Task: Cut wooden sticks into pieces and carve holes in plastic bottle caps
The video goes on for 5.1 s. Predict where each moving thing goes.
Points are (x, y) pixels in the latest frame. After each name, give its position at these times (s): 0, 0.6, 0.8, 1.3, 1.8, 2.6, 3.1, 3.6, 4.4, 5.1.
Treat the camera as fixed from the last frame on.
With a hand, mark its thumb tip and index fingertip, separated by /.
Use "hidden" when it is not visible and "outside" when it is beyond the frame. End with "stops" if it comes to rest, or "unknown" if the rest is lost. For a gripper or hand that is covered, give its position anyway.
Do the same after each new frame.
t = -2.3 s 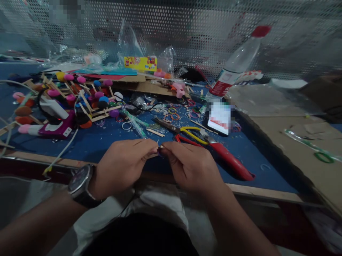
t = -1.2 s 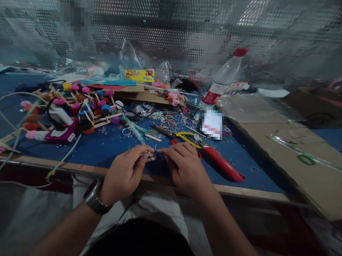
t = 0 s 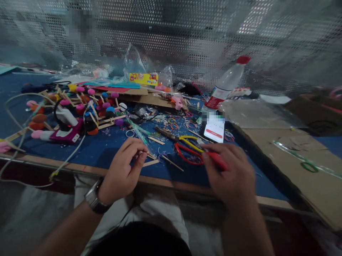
red and yellow handled scissors: (179, 142) (179, 142) (177, 142) (189, 136) (175, 151) (167, 165) stops
left hand: (145, 153)/(149, 155) (146, 155)/(148, 152) (146, 155)/(149, 152) (141, 149)/(141, 146) (137, 150)/(143, 150) (136, 155)/(145, 157) (135, 157)/(143, 159) (136, 156)/(144, 159) (141, 157)/(145, 159) (142, 156)/(148, 159)
right hand: (202, 154)/(197, 148) (205, 153)/(202, 143) (192, 150)/(184, 140) (192, 145)/(190, 123) (176, 167)/(172, 141) (176, 174)/(164, 157) (176, 174)/(164, 157) (177, 175)/(163, 156) (176, 175)/(164, 155) (175, 174)/(164, 154)

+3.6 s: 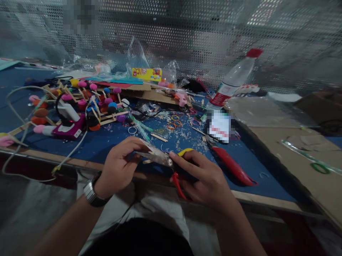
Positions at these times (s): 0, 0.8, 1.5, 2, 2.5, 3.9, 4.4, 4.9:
left hand: (139, 152)/(147, 155) (144, 153)/(148, 156) (145, 152)/(151, 156) (148, 155)/(153, 155) (147, 155)/(155, 157) (148, 156)/(153, 155) (149, 157)/(154, 156) (150, 157)/(151, 158)
right hand: (181, 172)/(167, 153) (180, 173)/(168, 152) (178, 171)/(168, 150) (175, 175)/(168, 152) (174, 176)/(167, 152) (175, 175)/(168, 153) stops

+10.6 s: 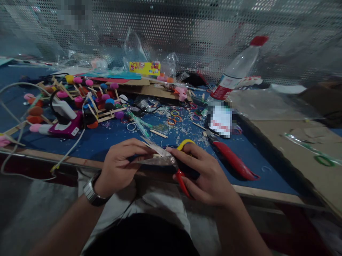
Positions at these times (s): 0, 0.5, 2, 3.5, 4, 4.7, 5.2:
red and yellow handled scissors: (173, 161) (173, 160) (172, 160) (176, 156) (175, 157) (174, 162) (195, 142)
left hand: (150, 156)/(154, 158) (149, 156)/(154, 157) (147, 156)/(153, 158) (149, 153)/(155, 156) (147, 154)/(154, 156) (144, 155)/(153, 160) (144, 148)/(151, 147)
right hand: (177, 173)/(165, 149) (177, 173)/(165, 149) (177, 172)/(165, 150) (179, 168)/(170, 150) (177, 170)/(168, 149) (177, 174)/(165, 151) (189, 152)/(189, 133)

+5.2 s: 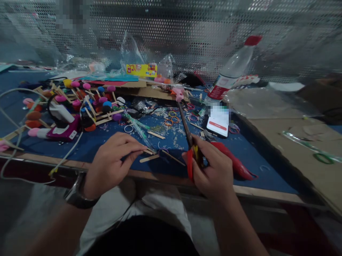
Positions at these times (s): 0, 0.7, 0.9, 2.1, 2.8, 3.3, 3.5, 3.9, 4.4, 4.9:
red and yellow handled scissors: (191, 144) (186, 140) (185, 139) (199, 137) (197, 136) (193, 136) (191, 136) (190, 135) (179, 138) (178, 139)
notched wooden stick: (148, 151) (149, 149) (151, 147) (153, 144) stops
thin wooden stick: (173, 158) (173, 158) (173, 158) (173, 158) (156, 145) (156, 151) (156, 152) (160, 158) (158, 161) (153, 164)
long green plastic wrapper: (137, 127) (137, 127) (137, 127) (150, 128) (138, 123) stops
left hand: (141, 150)/(148, 149) (144, 147)/(147, 147) (147, 145)/(148, 147) (142, 131)/(147, 135) (147, 143)/(146, 145) (146, 149)/(146, 152) (148, 153)/(147, 153) (149, 157)/(150, 160) (148, 160)/(148, 162) (140, 164)/(142, 166)
right hand: (186, 153)/(185, 135) (185, 152)/(182, 134) (185, 152)/(182, 133) (193, 149)/(195, 131) (192, 148)/(193, 131) (190, 149)/(189, 132) (190, 149)/(189, 132) (189, 150)/(188, 133) (182, 151)/(182, 135) (181, 153)/(180, 137)

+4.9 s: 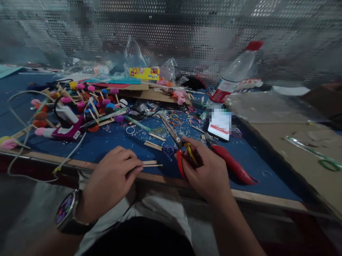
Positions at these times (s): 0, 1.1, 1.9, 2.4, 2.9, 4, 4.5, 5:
red and yellow handled scissors: (179, 142) (177, 143) (191, 147) (191, 152) (190, 153) (185, 145) stops
red utility knife: (232, 164) (232, 164) (232, 164) (232, 164) (232, 164) (212, 181) (197, 191) (188, 207)
left hand: (141, 165)/(143, 167) (141, 166)/(144, 163) (147, 165)/(151, 166) (149, 166)/(152, 167) stops
right hand: (181, 155)/(181, 139) (180, 155)/(180, 141) (196, 157)/(194, 145) (198, 160)/(195, 150) (195, 162)/(194, 152) (223, 173)/(201, 169) (171, 184)/(179, 184) (171, 187)/(169, 186)

